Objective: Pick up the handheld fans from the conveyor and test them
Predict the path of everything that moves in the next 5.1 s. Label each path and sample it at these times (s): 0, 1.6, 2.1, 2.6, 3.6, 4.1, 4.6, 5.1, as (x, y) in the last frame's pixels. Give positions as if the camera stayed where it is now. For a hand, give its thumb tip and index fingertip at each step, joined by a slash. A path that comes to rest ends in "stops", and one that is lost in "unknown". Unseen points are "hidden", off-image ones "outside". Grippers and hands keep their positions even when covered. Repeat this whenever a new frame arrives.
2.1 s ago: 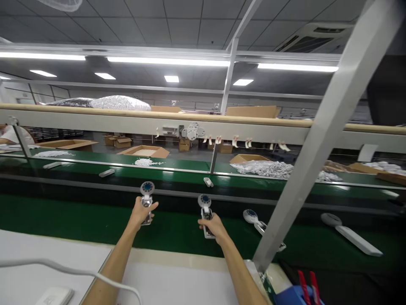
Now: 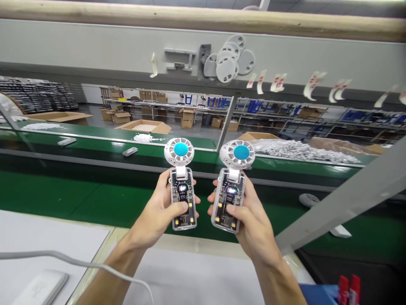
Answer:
white handheld fan: (182, 185) (146, 192) (159, 190) hidden (125, 214) (118, 214) (93, 211) (93, 211)
white handheld fan: (232, 186) (273, 231) (241, 198) (226, 204) (215, 235) stops
white handheld fan: (328, 245) (328, 245) (328, 245) (328, 245) (328, 245) (328, 245) (145, 201) (173, 178)
white handheld fan: (330, 222) (330, 222) (330, 222) (330, 222) (252, 203) (242, 210) (261, 197) (258, 197)
left hand: (190, 202)/(183, 174) (165, 182)/(159, 186) (175, 189)/(166, 186) (178, 192)/(166, 175) (144, 168)/(137, 174) (142, 180)/(138, 177) (149, 191)/(146, 192) (179, 181)/(182, 176)
right hand: (225, 204)/(228, 172) (279, 213)/(285, 209) (223, 203)/(226, 192) (207, 201)/(210, 194) (235, 207)/(244, 204) (231, 213)/(234, 210) (236, 193)/(231, 189) (237, 186)/(222, 185)

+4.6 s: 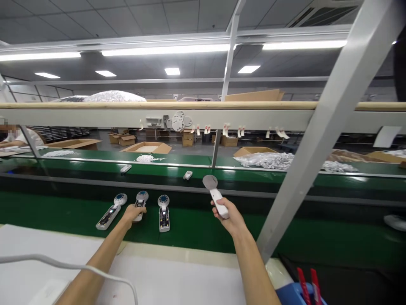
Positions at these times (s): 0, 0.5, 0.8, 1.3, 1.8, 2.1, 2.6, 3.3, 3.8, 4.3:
white handheld fan: (140, 206) (144, 172) (144, 173) (148, 178) (149, 179) (148, 179) (147, 179) (149, 180) (152, 182) (155, 191)
white handheld fan: (216, 197) (202, 195) (194, 196) (190, 191) stops
left hand: (147, 205)/(145, 205) (162, 189)/(166, 187) (164, 193)/(166, 183) (173, 197)/(170, 181) (174, 199)/(170, 180) (174, 199)/(170, 180) (173, 196)/(169, 179) (172, 198)/(167, 180) (174, 199)/(170, 182) (178, 197)/(171, 191)
right hand: (216, 201)/(214, 198) (210, 193)/(200, 193) (205, 196)/(195, 193) (195, 204)/(204, 181) (195, 204)/(202, 179) (194, 204)/(203, 179) (197, 204)/(201, 181) (196, 204)/(203, 180) stops

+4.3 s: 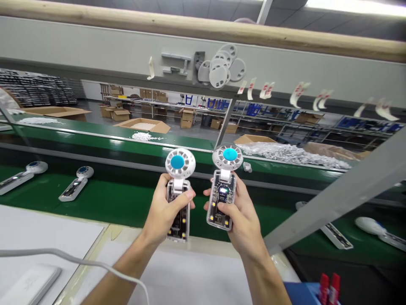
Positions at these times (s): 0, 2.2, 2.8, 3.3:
white handheld fan: (179, 195) (161, 194) (139, 196) (131, 193)
white handheld fan: (224, 187) hidden (204, 204) (187, 202)
left hand: (194, 190)/(182, 181) (168, 192)/(161, 183) (162, 188)/(162, 182) (182, 207)/(182, 203)

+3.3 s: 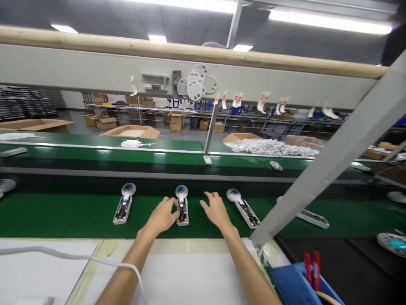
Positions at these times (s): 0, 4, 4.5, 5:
white handheld fan: (244, 208) hidden (163, 175) (163, 175)
white handheld fan: (306, 214) (306, 214) (306, 214) (191, 185)
left hand: (178, 211)/(178, 207) (165, 221)/(171, 215) (162, 219)/(169, 211) (162, 225)/(169, 214)

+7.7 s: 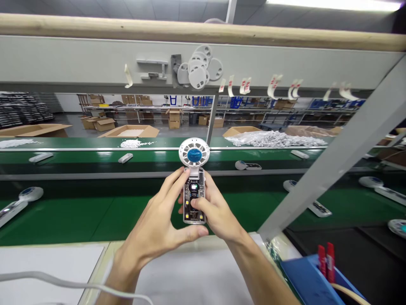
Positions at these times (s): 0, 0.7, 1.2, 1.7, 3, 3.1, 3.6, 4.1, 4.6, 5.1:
white handheld fan: (194, 182) (183, 184) (172, 195) (171, 201) (212, 189) (214, 188) (189, 186) (184, 205) (123, 215) (123, 215)
white handheld fan: (312, 203) (312, 203) (312, 203) (312, 203) (312, 203) (312, 203) (312, 203) (312, 203) (219, 204) (209, 194)
left hand: (204, 225)/(192, 170) (177, 185)/(173, 175) (174, 182)/(169, 179) (173, 183)/(165, 180) (154, 183)/(164, 196) (156, 184)/(165, 197) (165, 185)/(168, 198) (177, 195)/(178, 202) (176, 196)/(177, 201) (176, 195)/(173, 205)
right hand: (190, 200)/(191, 168) (182, 208)/(188, 169) (179, 215)/(180, 172) (178, 220)/(175, 176) unknown

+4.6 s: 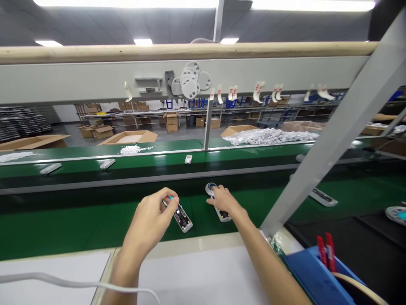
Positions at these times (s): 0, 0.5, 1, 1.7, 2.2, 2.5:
white handheld fan: (219, 202) (207, 194) (201, 191) stops
left hand: (178, 198)/(179, 202) (178, 197)/(175, 207) (210, 233)/(194, 176) (212, 236)/(197, 173) stops
right hand: (206, 202)/(209, 192) (202, 194)/(204, 191) (200, 202)/(197, 175) (199, 206)/(196, 175) (199, 212)/(195, 175) (199, 207)/(197, 173)

